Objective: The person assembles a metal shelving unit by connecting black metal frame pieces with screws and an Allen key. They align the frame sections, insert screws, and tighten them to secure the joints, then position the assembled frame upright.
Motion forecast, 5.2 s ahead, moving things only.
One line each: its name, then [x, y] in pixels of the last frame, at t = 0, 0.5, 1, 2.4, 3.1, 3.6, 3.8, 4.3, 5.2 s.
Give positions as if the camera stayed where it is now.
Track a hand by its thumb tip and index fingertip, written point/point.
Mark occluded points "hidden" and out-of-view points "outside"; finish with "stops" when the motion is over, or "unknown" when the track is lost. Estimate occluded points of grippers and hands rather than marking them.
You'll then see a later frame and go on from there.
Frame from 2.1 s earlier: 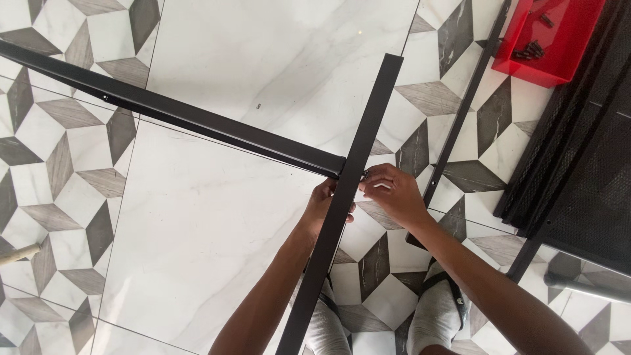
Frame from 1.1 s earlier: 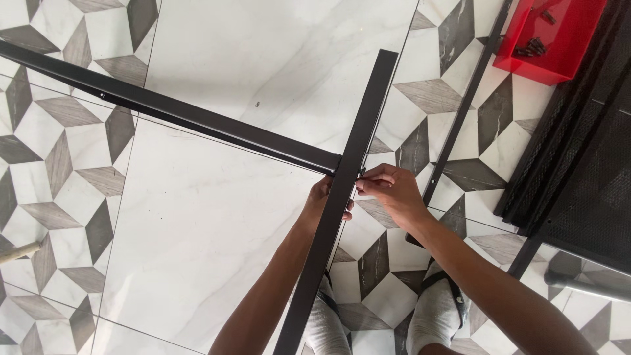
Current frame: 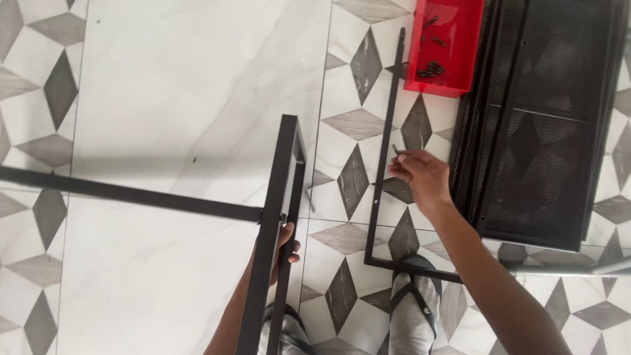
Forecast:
black U-shaped metal frame: [268, 242] [267, 238] [284, 251] [270, 284] [276, 277] stops
black mesh shelf panel: [123, 193] [124, 191] [93, 186] [71, 206] [55, 211] stops
small black screw: [396, 151] [441, 35] hidden hidden hidden hidden hidden hidden hidden
small black screw: [283, 218] [283, 218] [283, 218] [291, 228] [300, 222] [300, 229] [299, 228] [301, 224] [302, 223]
left hand: [292, 223]/[286, 234] [294, 218]/[286, 229] [293, 222]/[294, 223] [290, 255]/[274, 229] [273, 236]/[273, 219] [272, 240]/[275, 221] stops
right hand: [401, 156]/[398, 154] [422, 111]/[418, 104] [317, 232]/[307, 229] [293, 235]/[294, 244] [302, 232]/[304, 236] [307, 244]/[305, 231] [304, 229]/[303, 238] stops

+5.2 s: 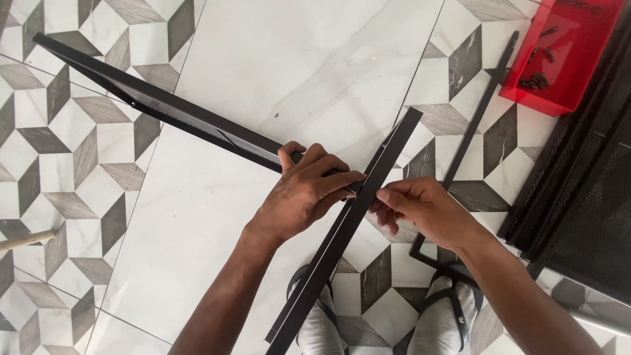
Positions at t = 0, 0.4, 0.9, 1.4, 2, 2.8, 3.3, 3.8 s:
left hand: [351, 199]/[361, 183] [354, 199]/[362, 181] [353, 199]/[361, 181] [353, 199]/[362, 182] [349, 205]/[357, 187] [347, 215]/[353, 199] [345, 215]/[353, 201] [350, 205]/[359, 189]
right hand: [379, 197]/[372, 211] [381, 204]/[375, 204] [380, 214]/[377, 200] [381, 205]/[378, 195] [376, 214]/[374, 225] [391, 193]/[377, 202] [383, 207]/[371, 197] [384, 201]/[370, 180]

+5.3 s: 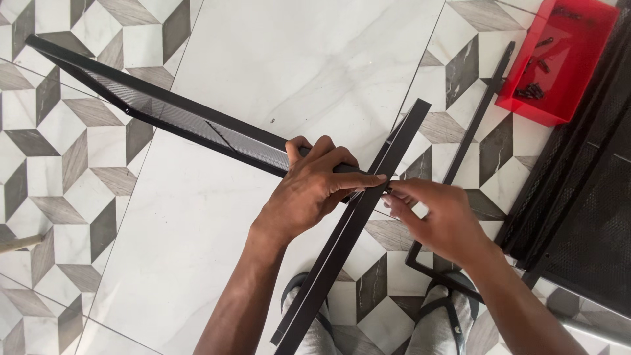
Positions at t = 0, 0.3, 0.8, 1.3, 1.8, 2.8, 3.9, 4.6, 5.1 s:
black U-shaped metal frame: [350, 229] [351, 231] [351, 233] [366, 233] [368, 231] [368, 231] [369, 233] [368, 219] [369, 216]
black mesh shelf panel: [197, 120] [201, 122] [200, 121] [208, 123] [212, 124] [213, 128] [209, 130] [225, 128] [224, 113]
small black screw: [388, 189] [387, 191] [387, 192] [396, 198] [399, 204] [395, 205] [401, 212] [528, 133] hidden
left hand: [359, 196]/[380, 185] [358, 198]/[378, 187] [361, 201]/[378, 189] [370, 204]/[388, 193] [371, 208]/[388, 195] [361, 207]/[386, 199] [360, 207]/[386, 198] [355, 199]/[380, 191] [357, 181]/[387, 175]
right hand: [388, 202]/[385, 194] [387, 196]/[379, 208] [391, 196]/[385, 213] [400, 202]/[391, 210] [400, 217]/[396, 208] [396, 217]/[391, 221] [402, 223]/[402, 214] [531, 141]/[517, 143] [434, 261]/[428, 267]

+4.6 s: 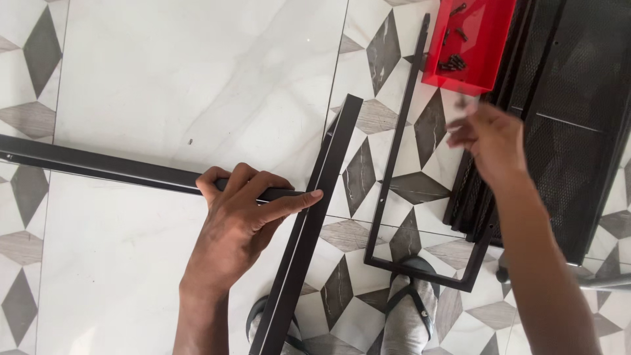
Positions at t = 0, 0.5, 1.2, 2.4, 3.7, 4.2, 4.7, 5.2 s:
black U-shaped metal frame: [309, 232] [308, 227] [283, 272] [259, 263] [261, 246] [425, 258] [453, 268] [477, 276]
black mesh shelf panel: [108, 169] [102, 150] [55, 204] outside [26, 213] [56, 214] [64, 225] [81, 239]
silver Allen key: hidden hidden hidden [330, 182] [277, 256] hidden hidden hidden
left hand: [292, 212]/[315, 199] [292, 192]/[319, 180] [288, 229]/[311, 207] [259, 221]/[276, 192] [250, 210]/[246, 187] [214, 205]/[209, 185] [234, 203]/[236, 183] [127, 189]/[108, 168]
right hand: [465, 111]/[453, 114] [396, 245]/[393, 251] [345, 229]/[335, 215] [328, 196]/[336, 190] [255, 264]/[258, 268] [523, 259]/[422, 253] unknown

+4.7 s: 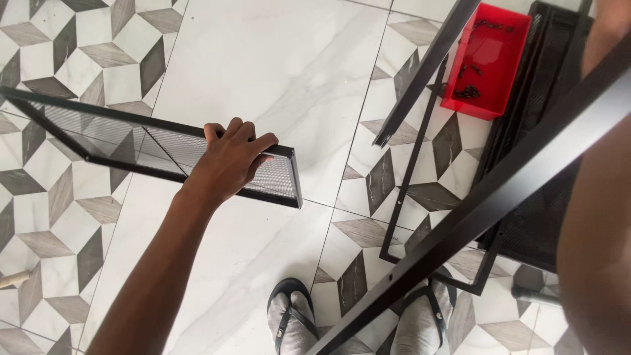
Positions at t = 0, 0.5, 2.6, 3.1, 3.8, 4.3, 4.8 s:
black U-shaped metal frame: [415, 151] [430, 162] [281, 117] stops
black mesh shelf panel: [158, 150] [207, 86] hidden [244, 73] [526, 190] outside [597, 183]
black U-shaped metal frame: [527, 148] [527, 148] [527, 148] [527, 148] [527, 148] [512, 136] [517, 114]
silver Allen key: hidden hidden [338, 101] [390, 117] hidden hidden hidden
left hand: [269, 161]/[273, 146] [235, 73]/[236, 51] unknown

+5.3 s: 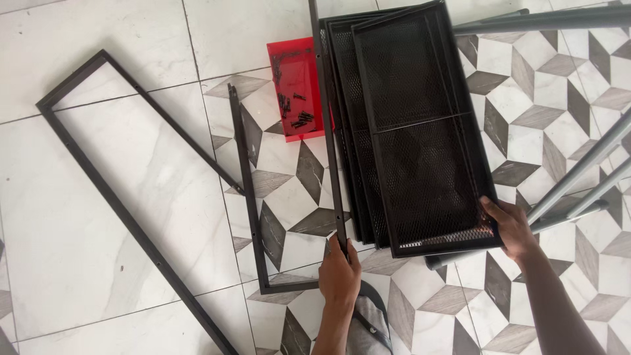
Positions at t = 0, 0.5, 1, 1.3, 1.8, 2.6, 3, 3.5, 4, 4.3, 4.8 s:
black mesh shelf panel: [422, 122] [407, 129] [495, 332] stops
black U-shaped metal frame: [327, 128] [320, 138] [325, 147] [323, 148] [306, 154] outside hidden hidden hidden hidden hidden
silver Allen key: hidden hidden hidden [312, 96] [269, 106] hidden hidden hidden hidden hidden hidden
left hand: [350, 243]/[339, 238] [343, 243]/[335, 245] [340, 255]/[333, 256] [342, 266]/[329, 253] [334, 263]/[323, 257] outside unknown
right hand: [485, 199]/[477, 215] [482, 201]/[476, 201] [373, 161]/[368, 158] [322, 98]/[319, 80] [314, 181]/[312, 169] outside unknown

